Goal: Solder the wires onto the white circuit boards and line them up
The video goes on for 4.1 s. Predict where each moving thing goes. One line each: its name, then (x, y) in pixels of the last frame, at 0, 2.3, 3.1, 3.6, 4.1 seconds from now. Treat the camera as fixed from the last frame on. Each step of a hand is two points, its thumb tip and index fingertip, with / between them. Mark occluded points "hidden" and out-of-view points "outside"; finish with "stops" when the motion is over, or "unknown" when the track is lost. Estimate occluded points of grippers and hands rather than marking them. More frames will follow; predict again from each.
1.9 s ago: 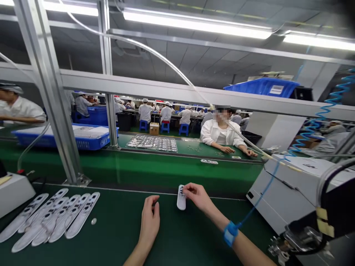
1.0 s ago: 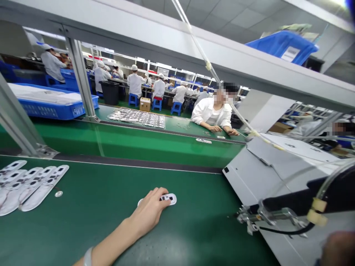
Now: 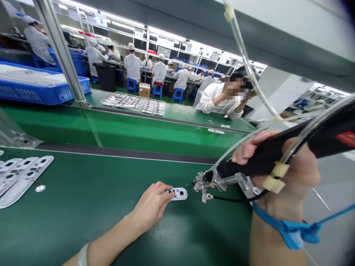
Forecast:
black hanging electric screwdriver: (277, 151) hidden (237, 154) (238, 156) (239, 158)

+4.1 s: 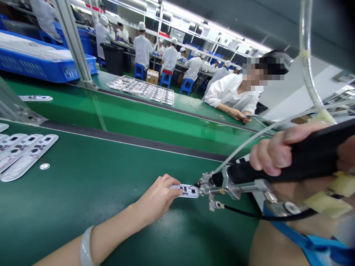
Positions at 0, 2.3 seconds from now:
left hand: (177, 193)/(183, 196) (176, 192)/(178, 191)

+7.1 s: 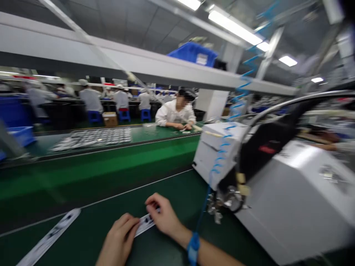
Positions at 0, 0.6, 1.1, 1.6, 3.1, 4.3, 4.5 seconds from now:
white oblong circuit board: (144, 223) (139, 226) (140, 224) (141, 224) (136, 227) stops
left hand: (139, 225)/(141, 226) (129, 224)/(136, 226) (130, 224)/(139, 223) (131, 226)/(141, 224) (126, 224)/(138, 221) (131, 227)/(139, 226) (131, 228)/(139, 226)
right hand: (148, 207)/(145, 207) (142, 219)/(143, 221) (146, 215)/(145, 216) (147, 216)/(143, 215) (144, 218)/(138, 219) (137, 223)/(139, 227) (139, 221)/(142, 226)

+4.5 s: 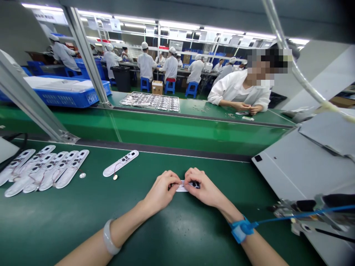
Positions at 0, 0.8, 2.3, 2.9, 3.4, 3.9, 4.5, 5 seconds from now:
white oblong circuit board: (181, 186) (180, 186) (181, 183) (188, 187) (186, 187) (195, 188) (191, 192) (232, 113)
left hand: (178, 185)/(184, 187) (177, 184)/(180, 184) (178, 185)/(182, 177) (178, 187)/(188, 191) (178, 186)/(188, 191) (177, 185)/(182, 183) (154, 155)/(152, 153) (169, 173)/(171, 173)
right hand: (184, 183)/(186, 189) (186, 185)/(186, 189) (185, 184)/(185, 186) (194, 185)/(191, 183) (193, 184)/(188, 181) (202, 194)/(202, 187) (192, 191)/(186, 187) (183, 190)/(178, 189)

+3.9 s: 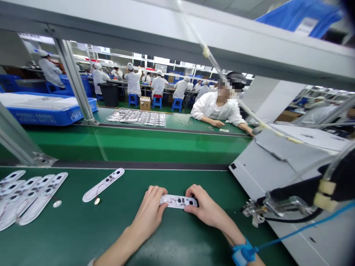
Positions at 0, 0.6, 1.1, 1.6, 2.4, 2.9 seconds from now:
white oblong circuit board: (177, 202) (170, 206) (201, 132) stops
left hand: (163, 201)/(168, 199) (139, 171)/(138, 169) (155, 189)/(158, 189) stops
right hand: (188, 207)/(188, 200) (176, 205)/(172, 202) (169, 206)/(165, 206) stops

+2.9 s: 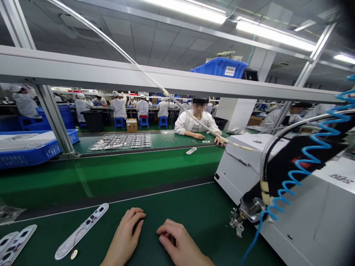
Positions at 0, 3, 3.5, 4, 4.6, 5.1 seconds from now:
black hanging electric screwdriver: (288, 167) hidden hidden (239, 160) (242, 149) (221, 147)
white oblong circuit board: (82, 231) outside outside stops
white oblong circuit board: hidden (17, 197) (36, 193) (87, 178) (162, 227) (161, 224)
left hand: (143, 219)/(147, 219) (62, 255)/(61, 241) (56, 194)/(53, 189) (90, 182)/(90, 179) (164, 229)/(170, 226) (165, 230)/(171, 228)

